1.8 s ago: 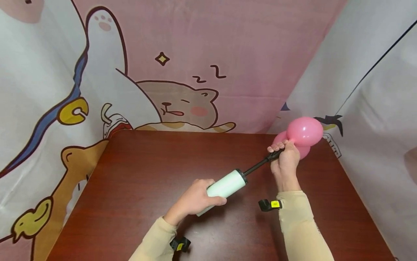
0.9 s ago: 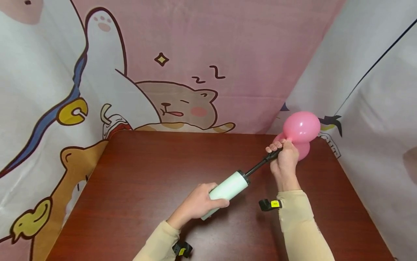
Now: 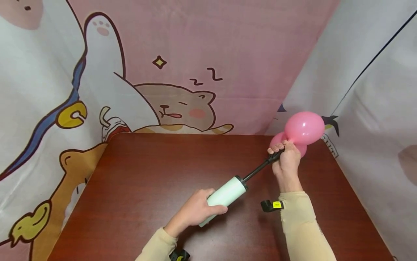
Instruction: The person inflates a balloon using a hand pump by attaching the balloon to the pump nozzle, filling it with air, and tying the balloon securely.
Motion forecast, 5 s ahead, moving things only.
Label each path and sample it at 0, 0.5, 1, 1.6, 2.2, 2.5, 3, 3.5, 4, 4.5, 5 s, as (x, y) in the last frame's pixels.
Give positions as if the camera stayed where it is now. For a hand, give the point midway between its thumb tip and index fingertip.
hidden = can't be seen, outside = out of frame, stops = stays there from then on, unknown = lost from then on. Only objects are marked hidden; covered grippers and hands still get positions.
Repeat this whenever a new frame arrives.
mint green hand pump: (228, 192) (234, 185) (224, 195) (236, 183) (230, 187) (236, 184) (228, 191) (235, 181) (230, 188) (236, 183) (230, 189)
pink balloon: (304, 128) (282, 134) (294, 131) (286, 132) (297, 132) (283, 135) (301, 128) (281, 128) (303, 123) (282, 128) (302, 131)
left hand: (228, 207) (234, 200) (222, 211) (235, 198) (229, 202) (236, 198) (226, 206) (235, 196) (229, 203) (234, 198) (228, 204)
right hand: (292, 141) (272, 148) (284, 145) (277, 145) (283, 145) (273, 148) (289, 141) (271, 143) (289, 138) (272, 143) (284, 144)

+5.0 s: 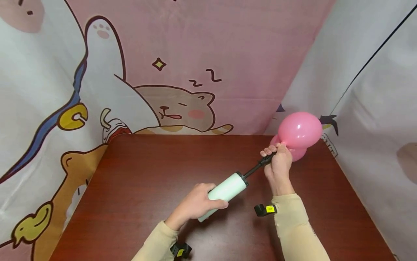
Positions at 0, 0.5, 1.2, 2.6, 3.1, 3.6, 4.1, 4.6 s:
mint green hand pump: (229, 188) (235, 184) (233, 183) (229, 190) (234, 182) (230, 188) (235, 181) (230, 190)
pink balloon: (300, 130) (298, 128) (280, 131) (316, 125) (281, 124) (319, 123) (280, 125) (313, 127)
left hand: (228, 203) (235, 199) (233, 198) (226, 206) (233, 197) (227, 204) (235, 197) (228, 205)
right hand: (283, 143) (285, 142) (271, 145) (295, 138) (271, 144) (297, 137) (272, 145) (295, 140)

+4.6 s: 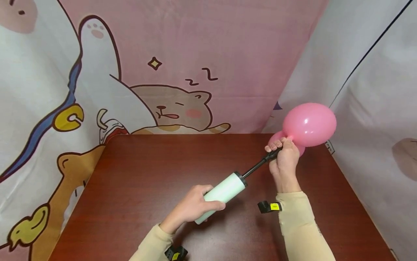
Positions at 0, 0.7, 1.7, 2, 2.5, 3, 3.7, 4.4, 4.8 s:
mint green hand pump: (228, 188) (230, 186) (227, 184) (223, 188) (223, 190) (222, 191) (218, 198) (207, 193) (198, 185)
pink balloon: (309, 125) (300, 119) (281, 123) (275, 124) (269, 128) (266, 129) (278, 124) (284, 121) (283, 123)
left hand: (226, 204) (228, 202) (231, 188) (236, 181) (236, 184) (236, 185) (232, 192) (219, 188) (211, 179)
right hand: (291, 138) (283, 138) (264, 145) (260, 147) (256, 149) (255, 148) (262, 146) (268, 145) (268, 147)

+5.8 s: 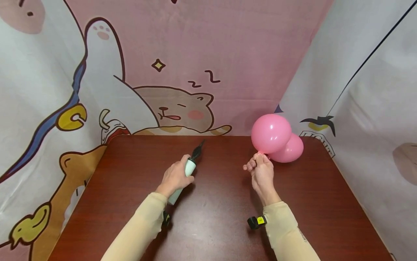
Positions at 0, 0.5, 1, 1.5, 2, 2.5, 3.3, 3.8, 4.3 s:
pink balloon: (271, 133) (267, 137) (264, 137) (255, 137) (234, 135) (224, 136) (220, 135) (229, 140) (239, 138)
left hand: (196, 168) (194, 164) (192, 161) (207, 156) (230, 159) (235, 161) (227, 161) (233, 170) (232, 171)
right hand: (261, 156) (258, 159) (257, 160) (250, 162) (238, 163) (230, 167) (229, 170) (228, 161) (238, 153)

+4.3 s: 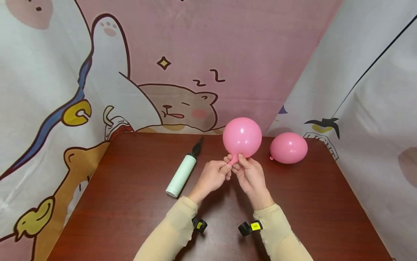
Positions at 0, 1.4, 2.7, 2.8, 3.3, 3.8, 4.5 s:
pink balloon: (242, 138) (229, 141) (235, 139) (236, 138) (236, 135) (242, 136) (243, 136)
left hand: (235, 171) (235, 165) (233, 161) (235, 160) (235, 158) (239, 158) (240, 158)

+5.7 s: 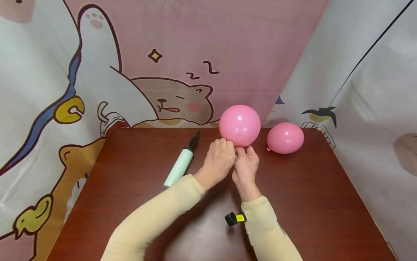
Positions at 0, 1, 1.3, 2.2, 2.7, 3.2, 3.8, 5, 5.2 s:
pink balloon: (240, 125) (244, 130) (245, 128) (246, 132) (248, 133) (249, 134) (250, 132) stops

